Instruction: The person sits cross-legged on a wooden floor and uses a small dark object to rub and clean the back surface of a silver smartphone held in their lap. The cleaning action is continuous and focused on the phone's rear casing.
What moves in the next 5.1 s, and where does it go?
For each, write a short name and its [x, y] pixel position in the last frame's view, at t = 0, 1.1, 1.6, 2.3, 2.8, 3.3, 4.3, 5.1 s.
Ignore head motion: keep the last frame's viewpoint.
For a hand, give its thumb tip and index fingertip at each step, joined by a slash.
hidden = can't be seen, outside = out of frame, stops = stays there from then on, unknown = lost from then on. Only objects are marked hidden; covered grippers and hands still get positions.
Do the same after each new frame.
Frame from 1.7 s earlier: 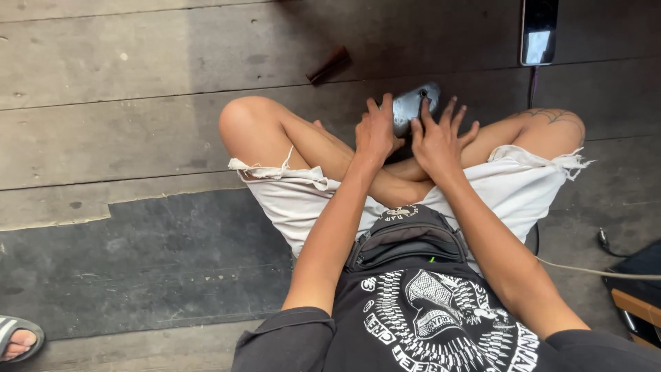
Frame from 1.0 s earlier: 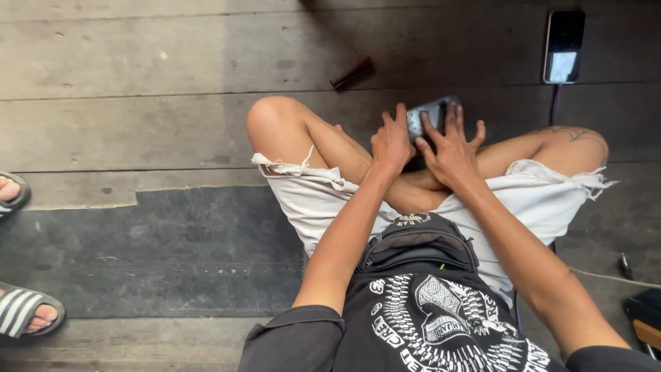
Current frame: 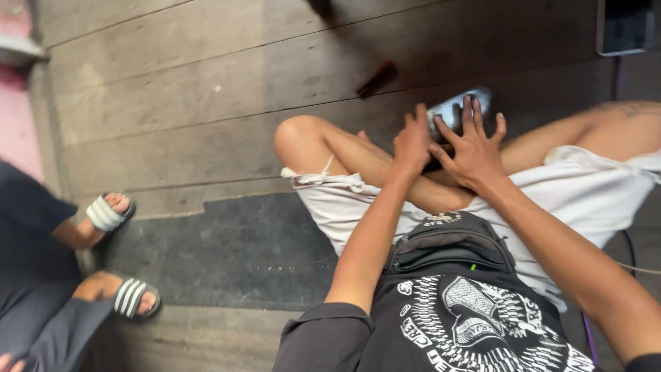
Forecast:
silver phone-like casing: [456, 112] [441, 117] [444, 117] [443, 114] [439, 113] [442, 110] stops
left hand: [430, 145]/[420, 107] [427, 152]/[406, 111] [431, 154]/[413, 110] [432, 150]/[411, 107] [430, 148]/[407, 107] [426, 144]/[407, 106] [437, 139]/[414, 106] [433, 141]/[413, 110]
right hand: [431, 148]/[437, 122] [429, 132]/[457, 113] [442, 109]/[473, 94] [437, 111]/[469, 95] [433, 108]/[467, 89] [426, 129]/[453, 108] [447, 109]/[469, 90] [438, 113]/[460, 89]

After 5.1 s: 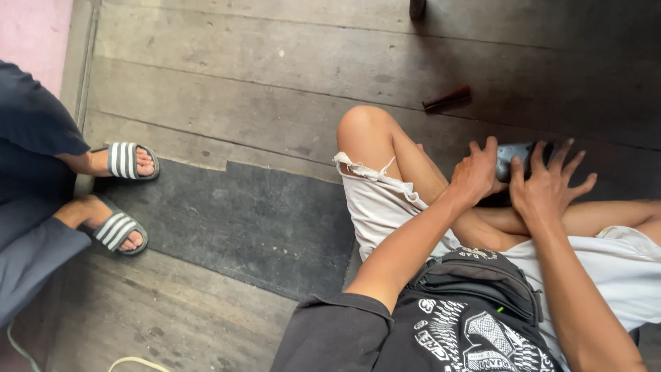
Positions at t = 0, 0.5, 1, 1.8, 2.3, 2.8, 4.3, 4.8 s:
silver phone-like casing: [522, 160] [522, 162] [516, 165] [512, 173] [519, 168] [511, 165] [517, 163] [519, 164]
left hand: [499, 185]/[489, 149] [494, 190]/[487, 149] [503, 194]/[484, 151] [495, 198]/[479, 158] [488, 187]/[485, 152] [490, 192]/[480, 149] [499, 191]/[482, 147] [502, 192]/[485, 148]
right hand: [515, 160]/[540, 146] [507, 174]/[526, 160] [513, 162]/[533, 152] [509, 170]/[536, 166] [496, 182]/[525, 174] [512, 164]/[543, 157] [523, 173]/[529, 165] [529, 183]/[520, 165]

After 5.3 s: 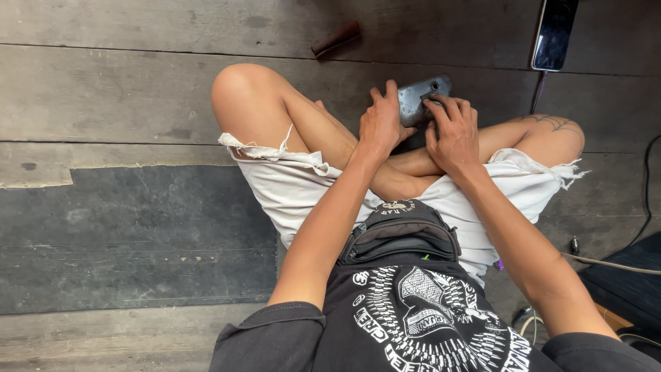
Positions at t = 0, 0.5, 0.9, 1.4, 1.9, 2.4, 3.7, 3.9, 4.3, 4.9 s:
small dark rubbing pad: [429, 97] [428, 98] [428, 97] [430, 96] [419, 104] [434, 94] [440, 97] [424, 107] [430, 104] [412, 112]
left hand: [410, 131]/[389, 88] [410, 131]/[388, 87] [409, 131]/[388, 86] [407, 131]/[386, 84] [404, 128]/[386, 84] [405, 129]/[386, 85] [406, 130]/[383, 85] [406, 130]/[384, 85] [406, 131]/[383, 86] [394, 127]/[384, 85]
right hand: [432, 122]/[422, 102] [431, 122]/[423, 98] [431, 123]/[423, 98] [434, 124]/[425, 96] [427, 135]/[416, 103] [435, 130]/[432, 95] [430, 137]/[437, 99] [417, 150]/[421, 112] [421, 143]/[428, 105] [405, 153]/[408, 115]

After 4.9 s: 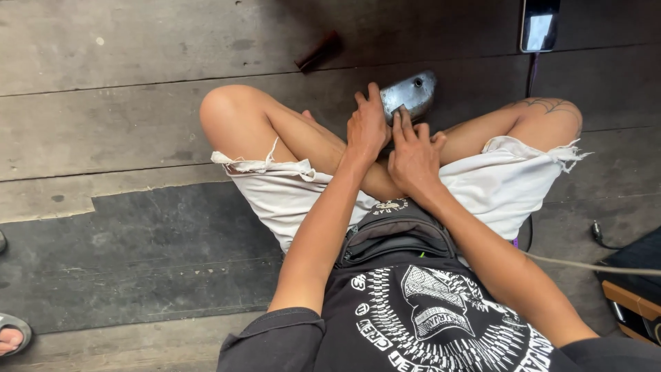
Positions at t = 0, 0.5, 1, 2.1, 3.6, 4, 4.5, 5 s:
small dark rubbing pad: [400, 110] [429, 88] [423, 88] [426, 87] [428, 73] [405, 81] [430, 77] [431, 89]
left hand: [386, 126]/[371, 86] [398, 128]/[371, 87] stops
right hand: [398, 151]/[396, 113] [425, 129]/[427, 92] [420, 129]/[420, 92] [429, 121]/[422, 88] [436, 108]/[425, 74] [414, 118]/[399, 84] [437, 116]/[427, 80] [434, 130]/[430, 90]

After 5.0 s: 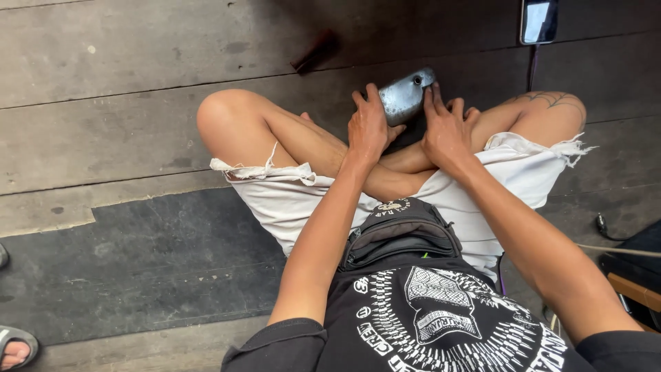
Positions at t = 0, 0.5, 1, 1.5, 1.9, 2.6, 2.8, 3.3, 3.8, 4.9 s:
small dark rubbing pad: [430, 88] [406, 74] [400, 103] [419, 92] [408, 96] [416, 88] [415, 88] [424, 83] [421, 84] [419, 90]
right hand: [434, 130]/[428, 89] [410, 119]/[405, 77] [415, 147]/[398, 105] [426, 142]/[416, 95] [422, 141]/[409, 97] [425, 132]/[413, 93] [420, 132]/[410, 91] [429, 126]/[423, 85] [426, 126]/[418, 88] [421, 129]/[414, 91]

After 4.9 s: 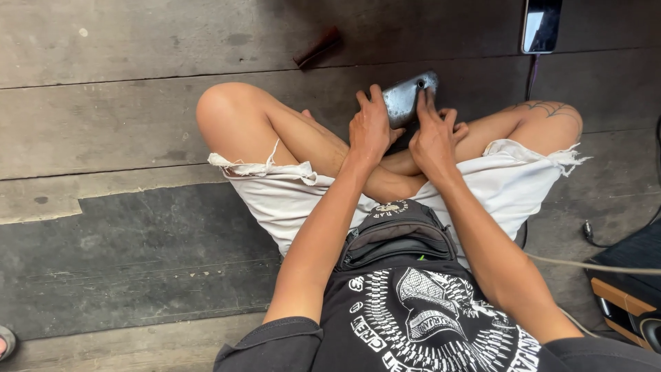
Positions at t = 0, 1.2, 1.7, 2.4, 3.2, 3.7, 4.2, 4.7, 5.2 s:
small dark rubbing pad: [424, 91] [430, 84] [429, 81] [428, 87] [434, 81] [424, 88] [424, 85] [427, 78] [428, 80]
right hand: [424, 131]/[419, 92] [438, 122]/[426, 86] [442, 114]/[425, 82] [443, 121]/[425, 90] [443, 116]/[430, 82] [436, 126]/[421, 90] [431, 119]/[421, 85] [433, 113]/[424, 78] [436, 118]/[425, 81]

